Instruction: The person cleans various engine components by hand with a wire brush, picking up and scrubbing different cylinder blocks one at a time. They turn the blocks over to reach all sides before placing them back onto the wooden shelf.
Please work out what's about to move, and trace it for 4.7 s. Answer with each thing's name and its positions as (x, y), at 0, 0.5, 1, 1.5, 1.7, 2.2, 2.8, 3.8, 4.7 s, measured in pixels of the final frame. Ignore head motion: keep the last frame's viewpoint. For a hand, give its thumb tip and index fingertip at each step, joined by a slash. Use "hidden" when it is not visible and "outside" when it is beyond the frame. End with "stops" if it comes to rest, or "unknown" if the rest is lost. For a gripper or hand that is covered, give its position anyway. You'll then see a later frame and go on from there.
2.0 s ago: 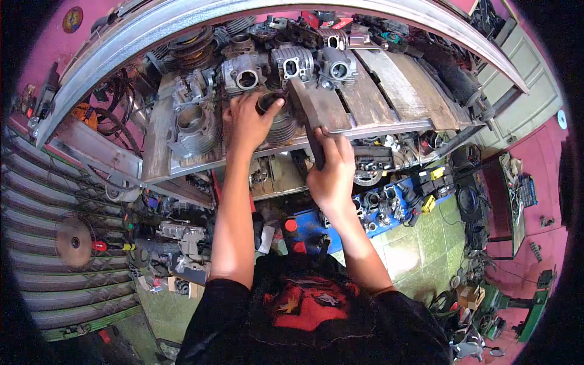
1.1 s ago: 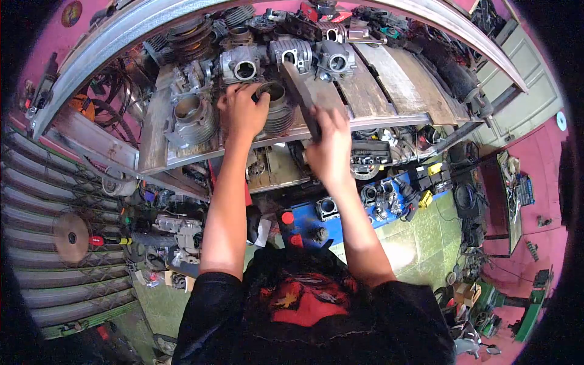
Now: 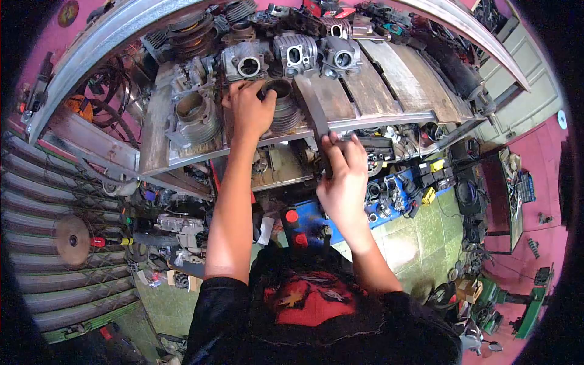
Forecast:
long-handled wire brush: (315, 123) (332, 126) (353, 135) (345, 128) (334, 125) (315, 96) (315, 108) (305, 87) (315, 98)
left hand: (272, 92)/(263, 81) (273, 92)/(265, 83) (275, 90)/(289, 82) (302, 100)/(283, 83) (302, 109)/(292, 84) (280, 97)/(277, 82) stops
right hand: (329, 171)/(325, 135) (351, 169)/(347, 139) (367, 180)/(370, 148) (358, 174)/(360, 139) (347, 173)/(349, 136) (322, 132)/(321, 105) (328, 156)/(325, 125) (316, 125)/(314, 99) (327, 142)/(322, 110)

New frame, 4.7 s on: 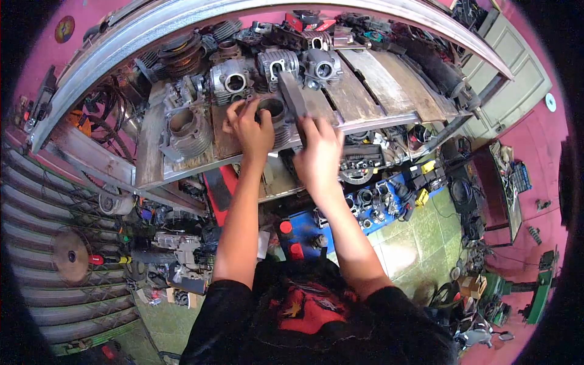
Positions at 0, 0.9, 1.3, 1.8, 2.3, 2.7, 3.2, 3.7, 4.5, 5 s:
long-handled wire brush: (296, 108) (346, 147) (313, 131) (296, 116) (288, 105) (280, 90) (291, 109) (324, 129) (330, 114) (314, 109)
left hand: (265, 111)/(260, 99) (280, 118)/(267, 97) (271, 112)/(253, 91) (273, 113)/(254, 98) (272, 112)/(256, 97) (273, 111)/(255, 95) (272, 111)/(255, 96) (273, 112)/(253, 94) (267, 147)/(264, 101) (260, 144)/(260, 108)
right hand: (309, 148)/(303, 119) (362, 192)/(362, 165) (333, 180)/(327, 141) (315, 158)/(308, 127) (310, 142)/(297, 115) (302, 126)/(292, 99) (310, 146)/(299, 118) (341, 170)/(337, 142) (331, 137)/(340, 124) (294, 133)/(323, 115)

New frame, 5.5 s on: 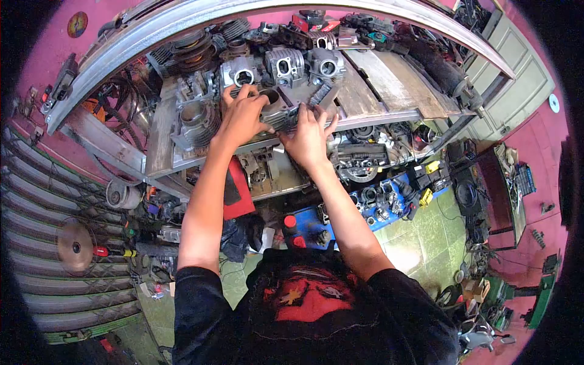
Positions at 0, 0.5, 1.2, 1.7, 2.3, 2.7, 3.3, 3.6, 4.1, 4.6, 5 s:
dark finned cylinder block: (275, 109) (265, 109) (263, 105) (249, 108) (250, 109) (252, 108) (247, 115) (247, 115) (248, 112) stops
long-handled wire brush: (316, 103) (316, 103) (316, 103) (316, 103) (317, 101) (309, 102) (244, 83) (259, 116) (266, 123) (264, 106) (261, 80)
left hand: (269, 132)/(266, 105) (269, 124)/(255, 100) (269, 102)/(254, 109) (254, 108)/(225, 110) (268, 121)/(228, 104) (271, 131)/(234, 105) stops
right hand: (281, 134)/(305, 103) (260, 133)/(290, 89) (285, 119)/(267, 82) (280, 124)/(273, 91) (287, 129)/(327, 103) (311, 146)/(320, 106) (265, 116)/(246, 84) (280, 158)/(266, 125) (283, 170)/(268, 132) (276, 153)/(262, 111) (271, 119)/(263, 83)

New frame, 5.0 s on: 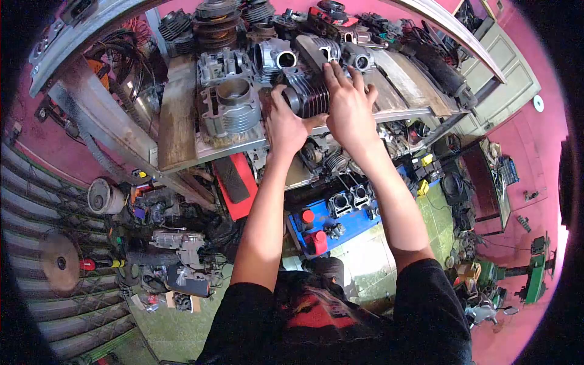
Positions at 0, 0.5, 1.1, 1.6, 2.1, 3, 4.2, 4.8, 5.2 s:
long-handled wire brush: (322, 64) (329, 78) (328, 76) (340, 102) (367, 162) (381, 188) (377, 185) (332, 73) (337, 91)
left hand: (330, 118)/(282, 84) (331, 117)/(284, 86) (328, 116)/(285, 87) (326, 118)/(287, 89) (317, 119)/(291, 82) (303, 108)/(307, 69) (326, 100)/(294, 58) (320, 111)/(290, 77) (315, 108)/(287, 74)
right hand: (337, 106)/(335, 67) (349, 122)/(339, 83) (348, 111)/(338, 76) (360, 152)/(350, 107) (361, 205)/(374, 168) (374, 228)/(387, 192) (374, 227)/(383, 190) (350, 114)/(337, 74) (353, 133)/(342, 99)

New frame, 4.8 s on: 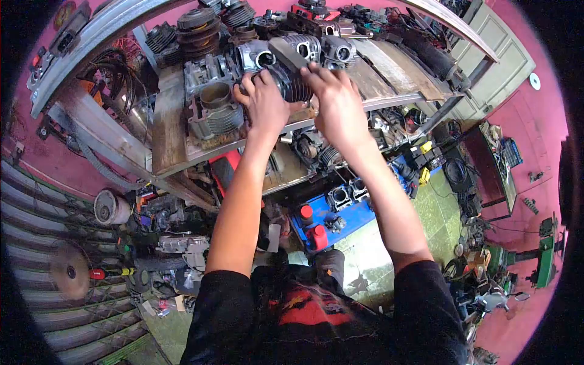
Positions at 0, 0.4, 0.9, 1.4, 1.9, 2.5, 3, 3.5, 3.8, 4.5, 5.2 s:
long-handled wire brush: (301, 66) (307, 83) (294, 57) (291, 49) (295, 49) (298, 48) (319, 70) (326, 100) (311, 72) (330, 138) (376, 191)
left hand: (301, 104)/(267, 75) (296, 103)/(265, 73) (297, 104)/(264, 70) (297, 105)/(265, 72) (297, 104)/(267, 71) (298, 104)/(267, 70) (297, 104)/(268, 71) (296, 106)/(267, 73) (296, 106)/(269, 73) (299, 111)/(270, 75) (290, 113)/(274, 53)
right hand: (326, 103)/(307, 67) (330, 122)/(314, 90) (319, 82)/(300, 64) (307, 73)/(293, 51) (319, 70)/(296, 46) (323, 70)/(301, 43) (345, 109)/(327, 75) (336, 147)/(329, 109) (324, 122)/(318, 83) (335, 178)/(335, 145) (368, 228)/(380, 200)

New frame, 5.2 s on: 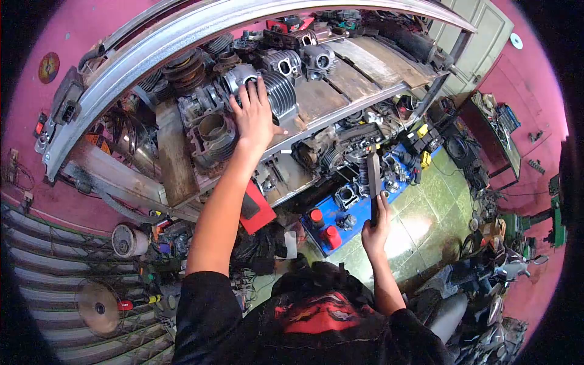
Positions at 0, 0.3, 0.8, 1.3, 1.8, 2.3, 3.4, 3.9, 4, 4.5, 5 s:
dark finned cylinder block: (276, 98) (274, 98) (282, 108) (279, 109) (273, 108) (279, 109) hidden (280, 108) stops
long-handled wire brush: (374, 187) (371, 181) (364, 171) (296, 103) (282, 99) (276, 93) (281, 85) (279, 83) (293, 94) (290, 109) (350, 107)
left hand: (283, 130)/(257, 78) (279, 127)/(257, 77) (292, 127)/(255, 96) (298, 132)/(249, 101) (290, 127)/(252, 105) (288, 129)/(253, 107) unknown

